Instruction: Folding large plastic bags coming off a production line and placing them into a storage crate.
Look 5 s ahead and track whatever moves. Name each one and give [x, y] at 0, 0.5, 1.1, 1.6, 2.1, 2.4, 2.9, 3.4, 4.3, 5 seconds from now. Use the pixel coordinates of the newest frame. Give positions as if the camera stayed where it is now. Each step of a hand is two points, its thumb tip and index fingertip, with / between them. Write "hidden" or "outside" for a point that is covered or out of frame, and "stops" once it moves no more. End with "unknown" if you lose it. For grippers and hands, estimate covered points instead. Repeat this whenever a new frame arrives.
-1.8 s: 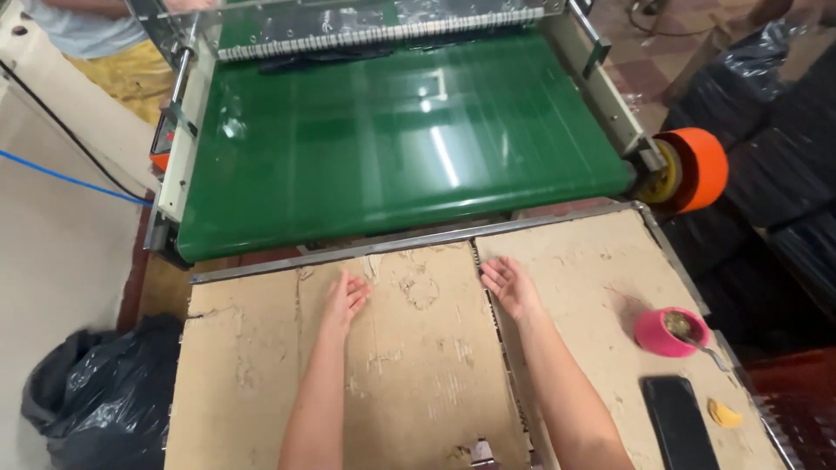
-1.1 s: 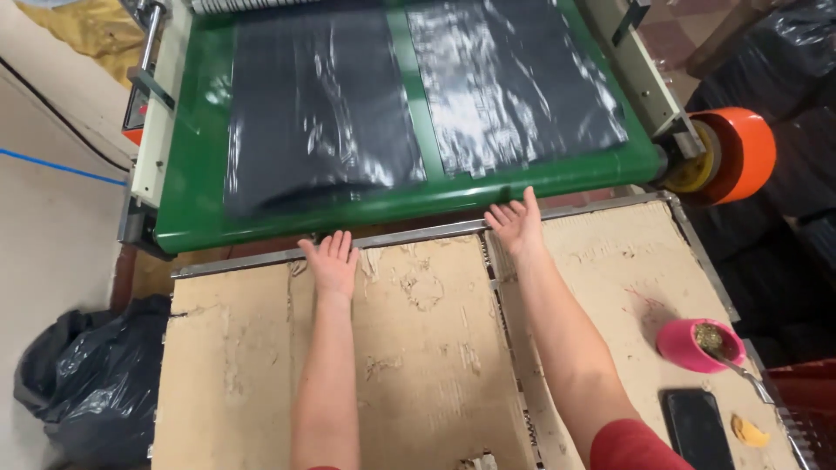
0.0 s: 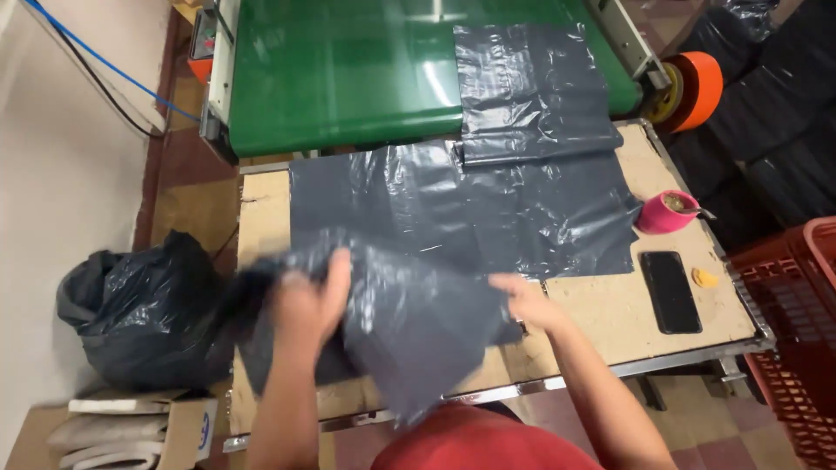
black plastic bag bundle: [379, 268] [386, 247] [385, 259] [386, 268] [389, 308] [394, 312] [387, 309] [402, 337] [305, 321] [305, 321]
black plastic bag bundle: [542, 157] [542, 157] [542, 157] [542, 157] [542, 157] [542, 157] [542, 157] [542, 157] [526, 166] [529, 157]
left hand: [347, 271]/[329, 256] [306, 344]/[297, 357] [359, 295]/[341, 277] [352, 245]/[365, 237] [278, 269]/[295, 266] [386, 291]/[366, 266] [344, 386]/[324, 352] [346, 335]/[357, 353] [455, 273]/[431, 259] [514, 279]/[514, 244]
right hand: [492, 314]/[482, 283] [477, 296]/[480, 293] [462, 225]/[470, 203] [419, 179]/[415, 168] [470, 319]/[460, 312] [382, 310]/[380, 270] [411, 325]/[417, 282] [436, 376]/[434, 382] [588, 231]/[608, 226] [603, 188]/[630, 178]

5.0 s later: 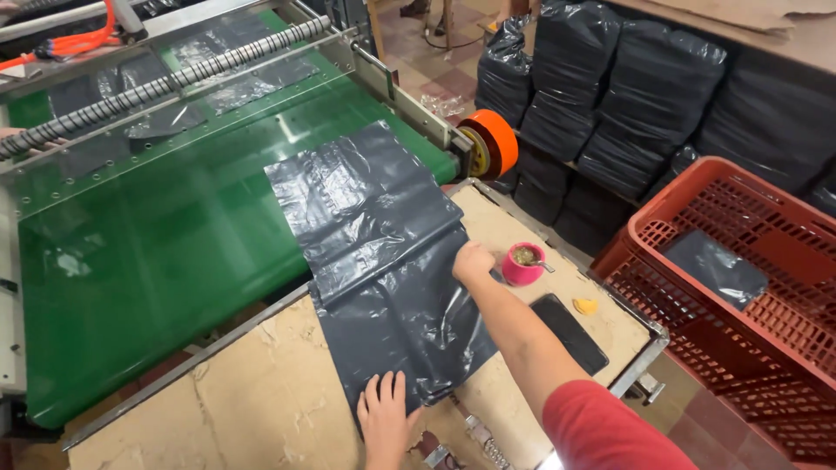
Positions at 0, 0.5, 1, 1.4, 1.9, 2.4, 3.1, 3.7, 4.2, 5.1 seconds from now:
black plastic bag bundle: [385, 261] [382, 260] [383, 320] [374, 316] [387, 341] [417, 404] [405, 347] [407, 344] [419, 386] [425, 378]
left hand: [418, 409]/[398, 376] [369, 375]/[371, 372] outside outside outside outside [308, 299]/[294, 302] [365, 300]/[345, 299] [301, 344]/[307, 343] [404, 439]/[363, 406]
right hand: [459, 266]/[478, 245] [445, 293]/[465, 266] [476, 367]/[498, 353] [455, 395]/[461, 361] [501, 422]/[499, 379] [556, 421]/[538, 411] [448, 265]/[453, 260] [422, 243]/[435, 228] [485, 343]/[487, 341] [450, 357]/[452, 321]

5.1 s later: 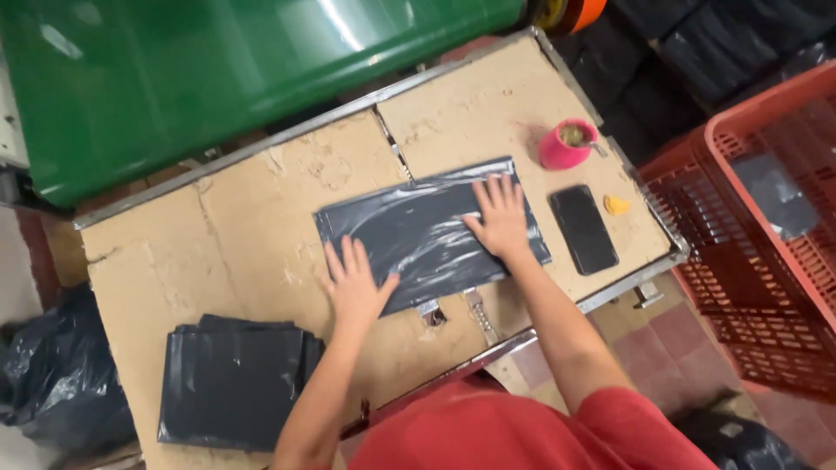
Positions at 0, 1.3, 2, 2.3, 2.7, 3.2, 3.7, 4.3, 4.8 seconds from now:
black plastic bag bundle: [235, 385] [235, 385] [262, 372] [271, 365] hidden hidden hidden hidden hidden
black plastic bag bundle: [428, 238] [497, 266] [430, 285] [349, 319] [242, 367] [255, 358] [262, 378] [610, 300] [807, 182]
left hand: [400, 283]/[365, 247] [449, 245]/[436, 237] [158, 402]/[163, 393] [172, 385]/[168, 374] [151, 408]/[149, 406] [193, 394]/[152, 389] [221, 363]/[206, 353] [476, 370]/[474, 336] unknown
right hand: [461, 220]/[472, 185] [532, 285]/[564, 260] [467, 281]/[467, 275] [381, 315]/[381, 314] [250, 354]/[240, 356] [259, 469]/[231, 447] [277, 441]/[271, 384] [693, 334]/[694, 326] [835, 196]/outside

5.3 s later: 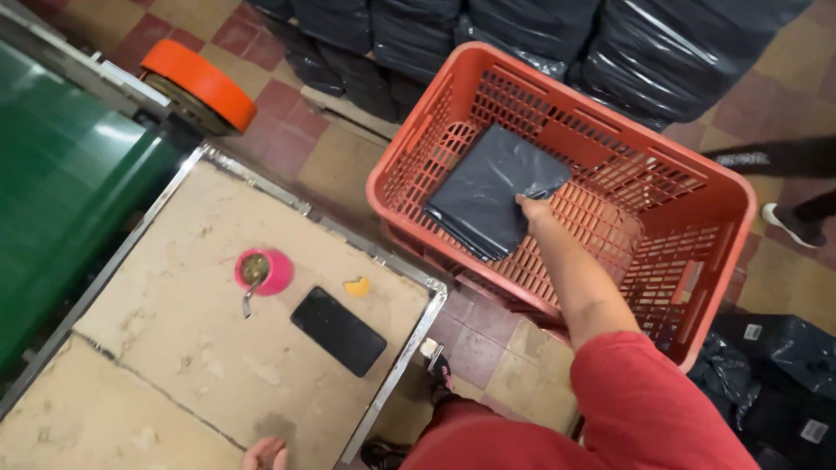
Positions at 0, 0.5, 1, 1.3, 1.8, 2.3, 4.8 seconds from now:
pink mate cup with metal straw: [264, 272] [264, 272] [257, 272] [176, 424] outside outside [276, 260]
left hand: [285, 446]/[273, 438] outside/[270, 461] outside outside outside [111, 421]/[120, 418] outside
right hand: [508, 192]/[526, 189] [378, 224]/[369, 191] [257, 312]/[242, 263] outside/[138, 420] outside outside [319, 399]/[321, 368]

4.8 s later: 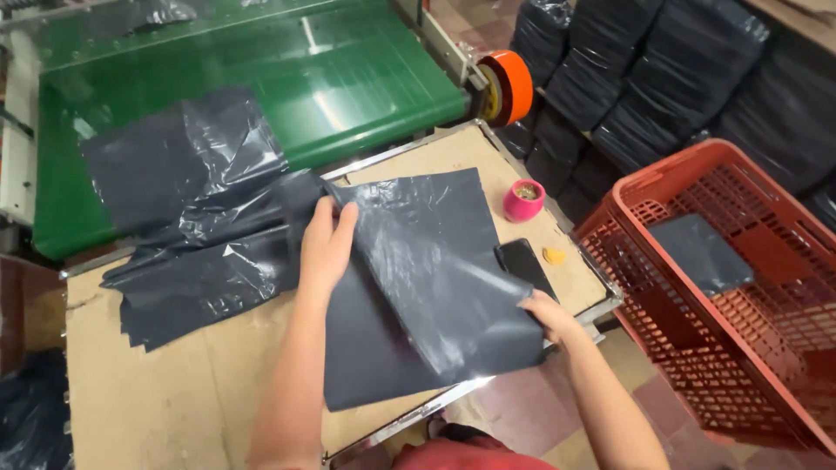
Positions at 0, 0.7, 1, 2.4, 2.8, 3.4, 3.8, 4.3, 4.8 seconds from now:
black plastic bag bundle: [425, 287] [424, 270] stops
black plastic bag bundle: [196, 215] [196, 215] [200, 212] [190, 404] [259, 323] [265, 315] [261, 318] [265, 357] [268, 367]
left hand: [355, 214]/[338, 209] [301, 362]/[299, 361] [278, 405]/[277, 401] outside [114, 346]/[139, 343] [139, 307]/[117, 289] [235, 293]/[225, 283] [90, 339]/[125, 332] [245, 356]/[221, 328]
right hand: [512, 307]/[512, 293] [329, 251]/[339, 235] [281, 239]/[295, 236] [428, 431]/[416, 406] [335, 235]/[339, 235] [289, 216]/[305, 205] [267, 209]/[283, 198] [328, 340]/[320, 339] [215, 369]/[219, 321]

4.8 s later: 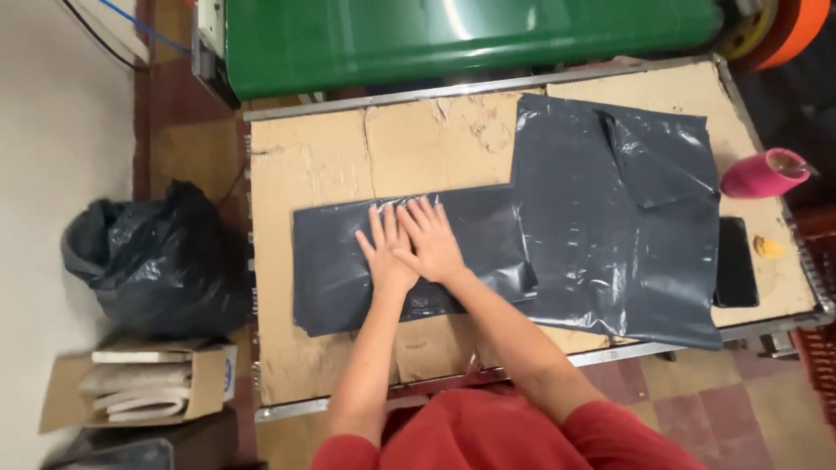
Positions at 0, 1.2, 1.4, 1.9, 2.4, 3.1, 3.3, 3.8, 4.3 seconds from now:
black plastic bag bundle: [614, 219] [614, 219] [614, 219] [611, 211] [606, 206] [603, 255] [601, 258] [597, 277] [629, 291]
black plastic bag bundle: [408, 261] [401, 276] [334, 292] [311, 295] stops
left hand: [418, 248]/[400, 214] [351, 285]/[340, 291] [312, 284]/[290, 274] [580, 204]/[562, 171] [621, 209]/[615, 186] [507, 179]/[532, 192] [535, 226]/[507, 210] [554, 353]/[531, 343] [599, 241]/[579, 261]
right hand: [395, 252]/[404, 207] [488, 305]/[477, 306] [571, 275]/[570, 277] [670, 188]/[667, 170] [684, 136]/[705, 108] [709, 286]/[710, 285] [707, 310]/[699, 292] [570, 344]/[568, 309] [656, 330]/[641, 331]

